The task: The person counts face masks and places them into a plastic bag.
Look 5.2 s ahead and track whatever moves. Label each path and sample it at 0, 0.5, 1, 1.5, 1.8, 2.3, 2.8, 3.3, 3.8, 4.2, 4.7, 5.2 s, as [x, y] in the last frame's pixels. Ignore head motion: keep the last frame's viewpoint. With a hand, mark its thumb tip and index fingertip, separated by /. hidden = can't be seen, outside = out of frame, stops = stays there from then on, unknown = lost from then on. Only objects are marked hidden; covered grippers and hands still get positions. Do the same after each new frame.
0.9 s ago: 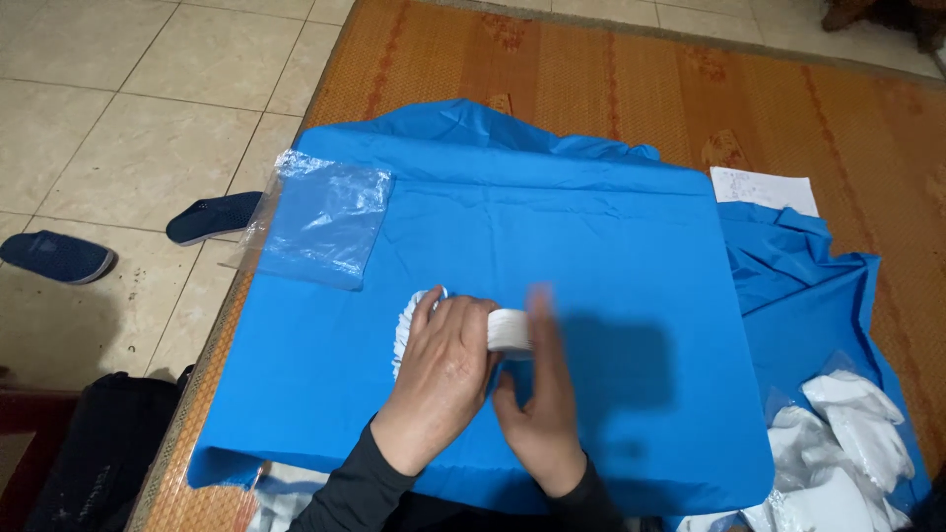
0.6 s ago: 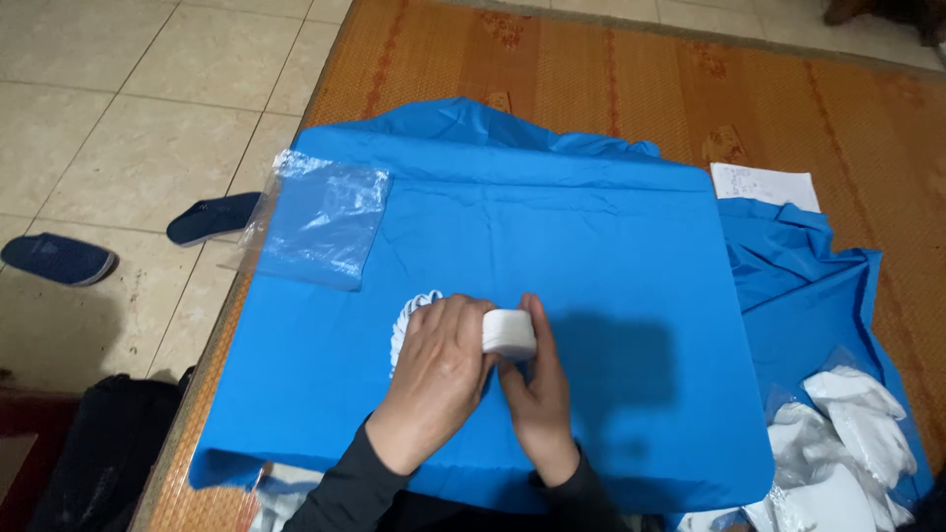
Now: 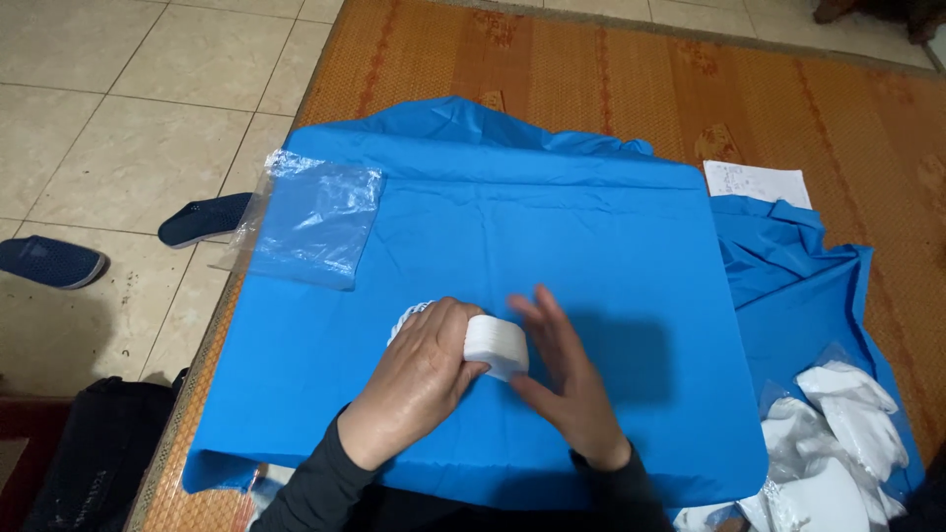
stack of white face masks: [476, 341] [482, 361] [478, 366] [478, 366] [477, 369] [480, 340] [474, 337] [479, 332] [479, 320] [475, 321] [481, 293] [490, 259]
clear plastic bag: [309, 219] [309, 219] [309, 219] [318, 221] [420, 239] [482, 249] [485, 240] [491, 247] [497, 241] [496, 245] stops
left hand: [485, 363]/[478, 322] [422, 396]/[422, 348] [263, 253]/[273, 230] [296, 249]/[307, 228] [410, 278]/[414, 260] [479, 280]/[461, 280] [470, 264]/[466, 257] [467, 294]/[460, 241] [460, 273]/[474, 290] [464, 300]/[467, 284] [447, 285]/[468, 290] [451, 295]/[468, 279]
right hand: [521, 373]/[543, 287] [525, 345]/[526, 295] [514, 349]/[519, 304] [516, 349]/[518, 306] [514, 354]/[516, 308] [509, 323]/[508, 277] [505, 321]/[495, 300] [513, 328]/[504, 299] [519, 317]/[512, 293] [499, 376]/[496, 290] [520, 302]/[494, 261] [512, 268]/[467, 235]

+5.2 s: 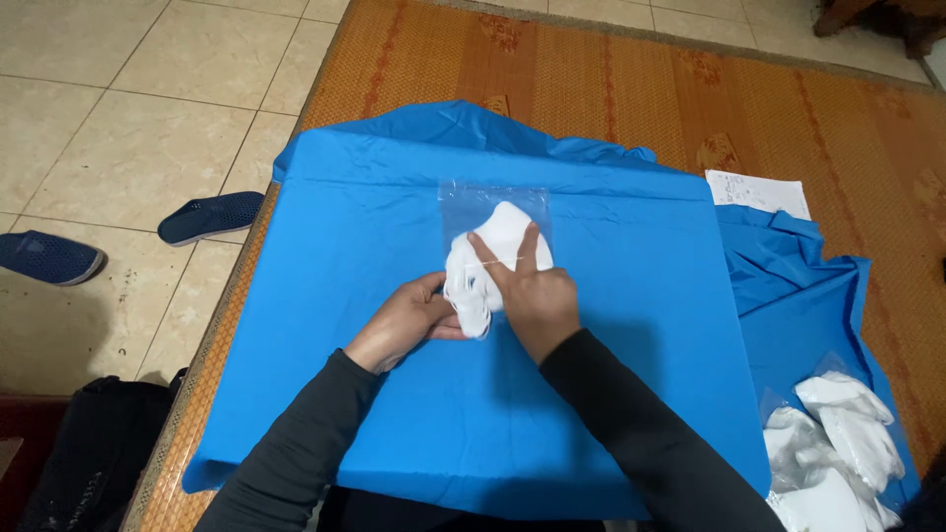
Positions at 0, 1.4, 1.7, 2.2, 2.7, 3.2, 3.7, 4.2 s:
stack of white face masks: [495, 259] [484, 222] [480, 224] [486, 228] stops
clear plastic bag: [495, 245] [479, 233] stops
left hand: [455, 294]/[471, 278] [461, 269]/[475, 228] [458, 279]/[425, 227] [475, 279]/[464, 215] [473, 276]/[484, 231] [455, 265]/[453, 258] [450, 270]/[448, 264] [448, 253]/[436, 254]
right hand: [516, 268]/[472, 234] [480, 280]/[483, 234] [472, 276]/[491, 232] [470, 329]/[478, 295] [488, 337]/[486, 302] [522, 322]/[507, 296] [529, 268]/[525, 273] [520, 260]/[529, 267]

